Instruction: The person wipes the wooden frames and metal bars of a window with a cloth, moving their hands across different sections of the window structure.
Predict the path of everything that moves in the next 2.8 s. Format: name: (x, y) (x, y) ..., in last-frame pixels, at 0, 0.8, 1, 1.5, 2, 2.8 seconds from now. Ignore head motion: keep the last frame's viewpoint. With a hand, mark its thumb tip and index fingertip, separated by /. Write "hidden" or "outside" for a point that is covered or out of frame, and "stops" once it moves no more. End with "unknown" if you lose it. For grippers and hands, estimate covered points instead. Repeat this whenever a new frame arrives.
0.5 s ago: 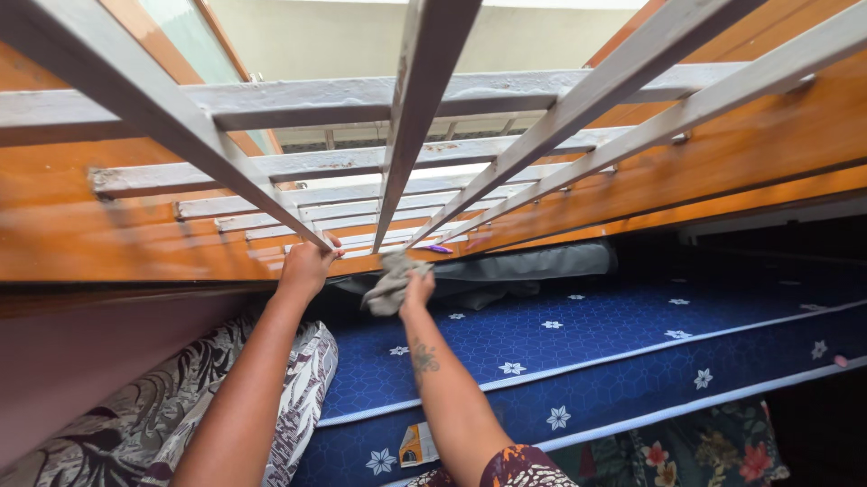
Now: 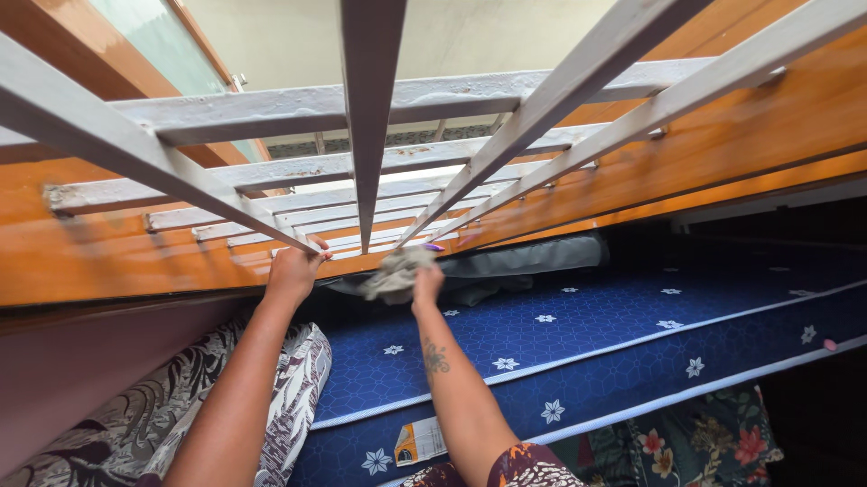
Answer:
grey cleaning cloth: (396, 275) (428, 265) (391, 266) (345, 269) (339, 279) (328, 296)
right hand: (421, 264)/(421, 255) (440, 246)/(446, 230) (404, 253)/(413, 240) (310, 266)/(332, 255) (314, 259)/(312, 258) (334, 292)/(332, 285)

